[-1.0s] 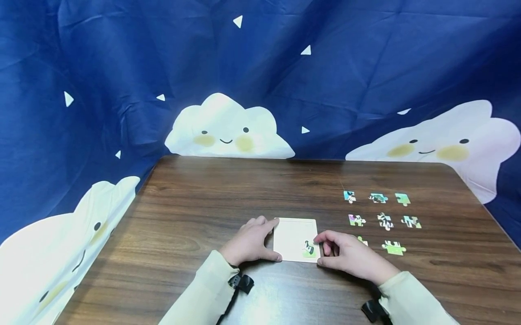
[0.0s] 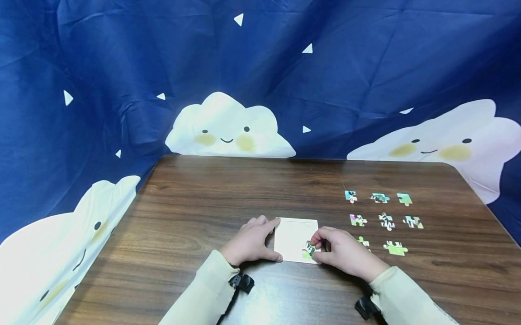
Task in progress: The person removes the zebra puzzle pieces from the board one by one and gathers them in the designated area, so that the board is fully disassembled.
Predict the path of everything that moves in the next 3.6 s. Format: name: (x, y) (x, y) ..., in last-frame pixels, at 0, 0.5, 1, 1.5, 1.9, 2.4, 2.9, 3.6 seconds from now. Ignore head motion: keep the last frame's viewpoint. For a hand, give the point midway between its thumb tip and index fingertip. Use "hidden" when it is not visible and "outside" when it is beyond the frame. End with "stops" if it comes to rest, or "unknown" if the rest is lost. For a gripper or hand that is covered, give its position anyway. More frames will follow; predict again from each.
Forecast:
green zebra puzzle piece: (309, 251) (309, 251) (327, 246) (354, 244) (379, 243) (402, 248) (422, 248) (428, 248)
right hand: (318, 250) (319, 245) (338, 242) (365, 239) (389, 237) (412, 239) (431, 241) (436, 238)

